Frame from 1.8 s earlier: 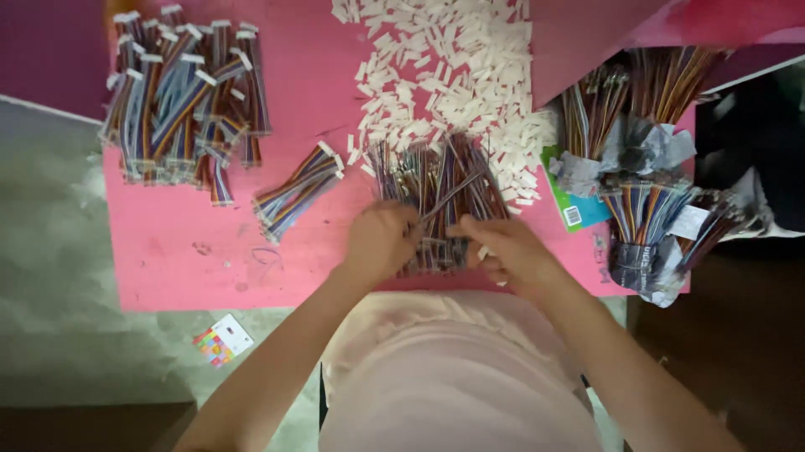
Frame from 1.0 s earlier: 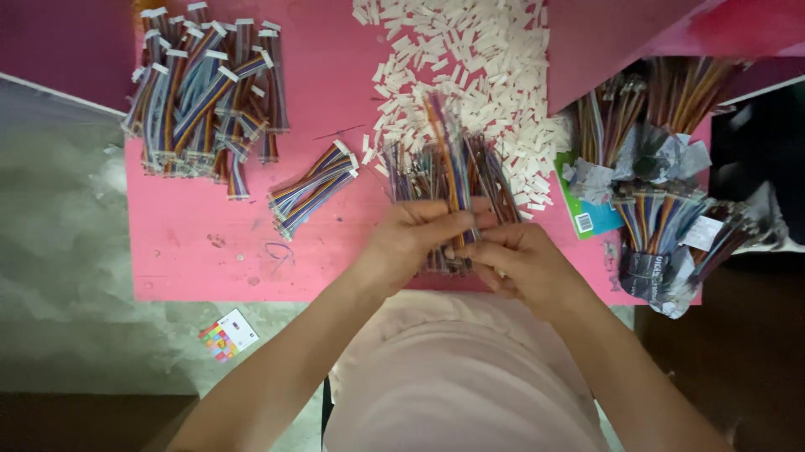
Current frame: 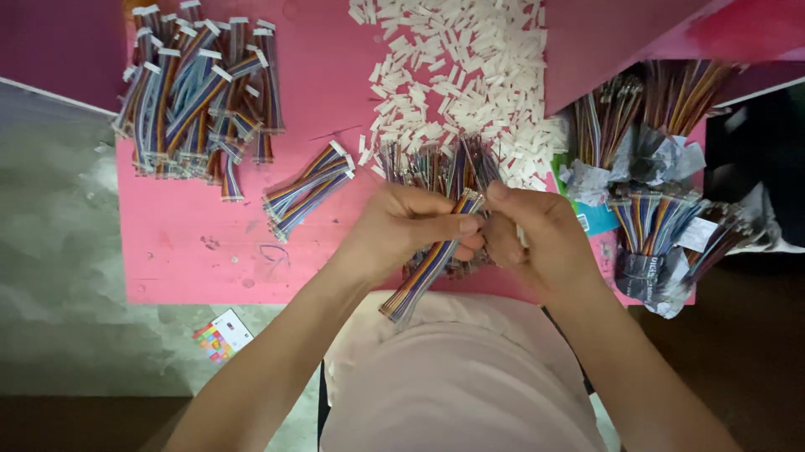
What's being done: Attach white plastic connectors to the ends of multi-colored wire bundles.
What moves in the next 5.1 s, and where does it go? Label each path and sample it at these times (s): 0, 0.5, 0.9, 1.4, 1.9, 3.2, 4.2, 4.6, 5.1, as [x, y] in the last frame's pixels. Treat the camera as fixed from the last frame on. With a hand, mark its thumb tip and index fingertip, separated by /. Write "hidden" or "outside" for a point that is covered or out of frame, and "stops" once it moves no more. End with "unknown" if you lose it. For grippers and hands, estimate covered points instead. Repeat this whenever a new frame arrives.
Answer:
multi-colored ribbon wire: [434, 257] [434, 258] [432, 264] [422, 262] [428, 255] [411, 275] [403, 273] [416, 275] [405, 274]
white plastic connector: hidden hidden hidden hidden hidden [460, 229] [469, 239] [471, 236] [480, 248]
handful of white plastic connectors: [521, 235] [520, 242] [520, 240] [515, 240] [518, 242] [498, 244] [527, 242] [521, 248] [537, 255]
left hand: [472, 222]/[475, 229] [472, 219]/[477, 226] [472, 222]/[475, 231] [466, 214]/[480, 224] [466, 210]/[477, 214] [450, 241]/[459, 247] [453, 247]/[462, 257] [467, 256]/[472, 264] [457, 257]/[462, 268]
right hand: [502, 188]/[508, 233] [506, 187]/[495, 238] [502, 189]/[508, 234] [491, 186]/[469, 205] [511, 181]/[477, 211] [491, 213]/[470, 205] [488, 253]/[471, 249] [487, 245]/[470, 235] [496, 248]/[476, 231]

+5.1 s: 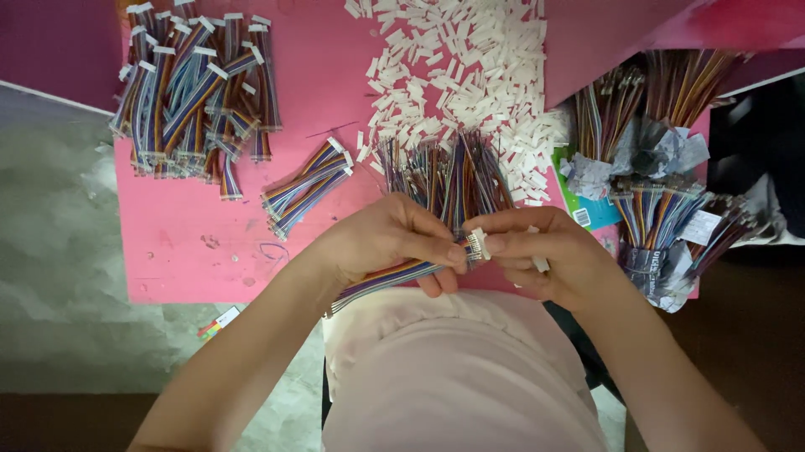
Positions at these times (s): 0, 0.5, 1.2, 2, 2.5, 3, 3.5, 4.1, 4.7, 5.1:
multi-colored ribbon wire: [402, 271] [399, 268] [396, 268] [395, 272] [397, 271] [399, 269] [398, 272] [403, 256] [416, 246] [320, 188]
white plastic connector: [479, 244] [478, 243] [475, 241] [475, 239] [472, 242] [474, 239] [473, 234] [466, 232] [462, 229] [368, 165]
handful of white plastic connectors: [537, 251] [537, 245] [530, 232] [525, 228] [516, 234] [520, 236] [513, 231] [506, 225] [499, 228] [543, 212]
left hand: [455, 254]/[460, 264] [460, 256]/[458, 266] [460, 252]/[456, 263] [461, 255]/[460, 264] [459, 256]/[459, 265] [464, 249]/[460, 261] [464, 246]/[462, 259] [456, 242]/[447, 259] [448, 243]/[436, 257] [359, 176]/[357, 181]
right hand: [496, 243]/[475, 227] [497, 243]/[476, 228] [487, 242]/[474, 228] [490, 241]/[478, 231] [481, 244]/[470, 235] [478, 244]/[473, 227] [478, 234]/[473, 225] [470, 235]/[464, 227] [466, 229]/[460, 221] [539, 170]/[515, 185]

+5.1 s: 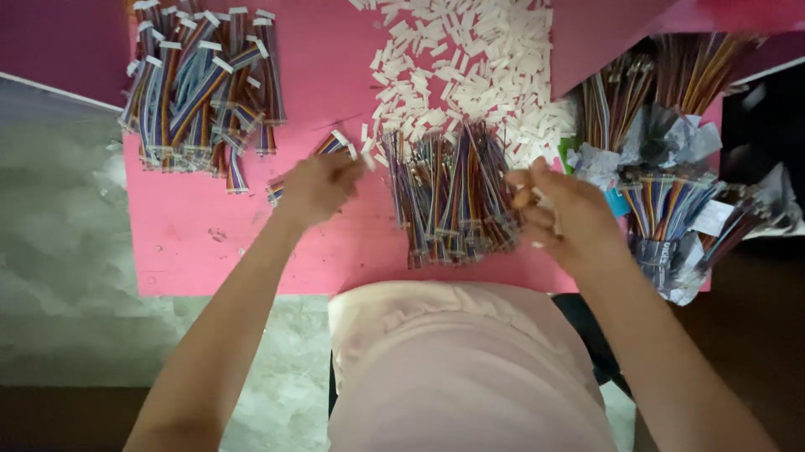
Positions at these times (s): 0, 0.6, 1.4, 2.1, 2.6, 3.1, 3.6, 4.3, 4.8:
multi-colored ribbon wire: hidden hidden [466, 198] [456, 183] [440, 242] [445, 266] [427, 244] [426, 265] [410, 271]
white plastic connector: hidden hidden hidden hidden hidden hidden [500, 208] [486, 224] [487, 242]
handful of white plastic connectors: [543, 207] hidden hidden [513, 246] [515, 242] [517, 238] [519, 233] [524, 254] [536, 258]
left hand: [360, 173]/[358, 179] [452, 223]/[434, 211] [470, 222]/[474, 223] [469, 205]/[481, 207] [466, 187]/[477, 192] [484, 217]/[494, 220] [464, 197]/[476, 200] [472, 236]/[485, 235] [468, 257]/[465, 270]
right hand: [539, 166]/[516, 180] [466, 228]/[477, 253] [483, 234]/[483, 245] [483, 255]/[483, 260] [504, 221]/[485, 234] [499, 196]/[483, 197] [515, 201]/[489, 188] [496, 217]/[480, 224] [504, 242]/[495, 234]

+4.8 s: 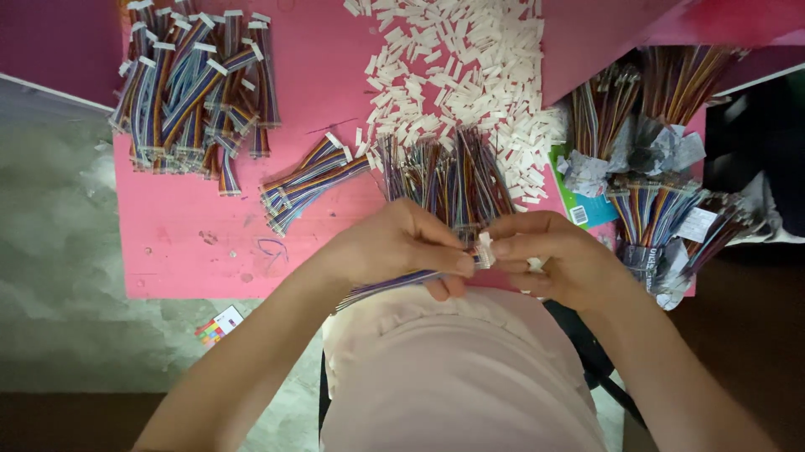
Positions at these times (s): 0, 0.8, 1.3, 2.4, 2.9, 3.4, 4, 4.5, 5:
multi-colored ribbon wire: [409, 277] [406, 271] [407, 265] [411, 254] [414, 254] [401, 280] [410, 257] [401, 245] [305, 184]
white plastic connector: [485, 247] [484, 247] [480, 243] [476, 235] [473, 233] [473, 239] [475, 235] [457, 230] [330, 136]
handful of white plastic connectors: [535, 264] [530, 237] [529, 231] [521, 230] [516, 230] [517, 233] [519, 231] [503, 226] hidden
left hand: [467, 264]/[464, 276] [467, 259]/[464, 270] [468, 256]/[465, 263] [456, 251]/[450, 268] [444, 231]/[444, 236] [437, 242]/[436, 244] [453, 247]/[444, 249] [444, 239]/[439, 234] [458, 226]/[450, 223]
right hand: [502, 248]/[493, 239] [497, 248]/[483, 240] [487, 245]/[481, 237] [481, 237]/[476, 227] [483, 234]/[476, 224] [484, 238]/[473, 227] [483, 234]/[476, 226] [466, 231]/[460, 227] [479, 224]/[486, 221]

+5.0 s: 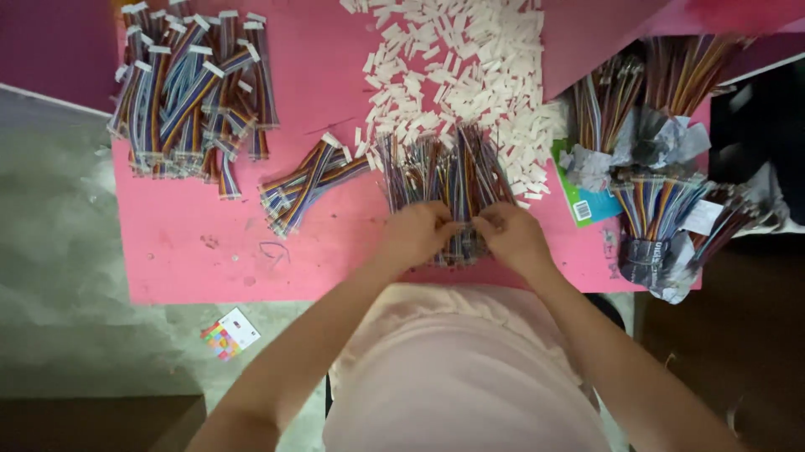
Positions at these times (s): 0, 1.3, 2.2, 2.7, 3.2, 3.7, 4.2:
multi-colored ribbon wire: hidden [450, 146] [444, 162] [432, 172] [427, 252] [435, 271] [432, 269]
left hand: [455, 223]/[447, 221] [472, 206]/[487, 209] [446, 187]/[460, 193] [449, 190]/[462, 203] [457, 195]/[467, 201] [478, 230]/[482, 236] [472, 223]/[481, 230]
right hand: [476, 221]/[483, 218] [469, 229]/[467, 250] [465, 243]/[485, 276] [456, 253]/[490, 291] [507, 201]/[501, 235] [491, 188]/[478, 210] [500, 188]/[491, 216]

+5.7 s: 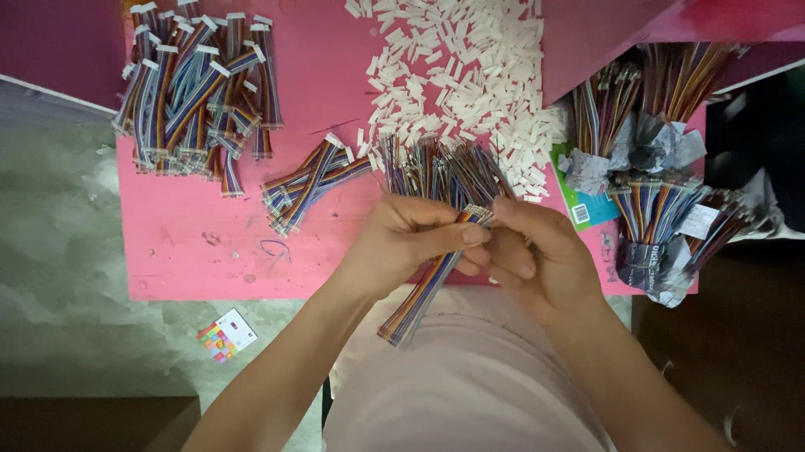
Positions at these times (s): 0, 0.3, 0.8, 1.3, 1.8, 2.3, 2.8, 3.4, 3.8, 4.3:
multi-colored ribbon wire: [435, 274] [428, 275] [431, 274] [430, 274] [407, 260] [414, 275] [403, 268] stops
white plastic connector: hidden hidden hidden [474, 209] [461, 208] [465, 232] [479, 236] [475, 238] [477, 243] [473, 236]
handful of white plastic connectors: hidden [523, 270] [508, 246] [495, 226] [505, 243] [504, 228] [524, 255] [526, 232] stops
left hand: [470, 230]/[479, 237] [474, 231]/[480, 235] [472, 222]/[483, 231] [466, 240]/[481, 245] [450, 214]/[465, 223] [464, 252]/[471, 259] [451, 246]/[458, 257] [459, 252]/[456, 263] [461, 252]/[456, 263] [461, 244]/[462, 260]
right hand: [513, 199]/[519, 245] [506, 201]/[510, 256] [489, 199]/[470, 210] [494, 207]/[474, 190] [492, 218]/[479, 213] [486, 237]/[468, 234] [493, 235]/[480, 228] [487, 240]/[477, 229] [489, 243]/[481, 239] [481, 241]/[477, 230]

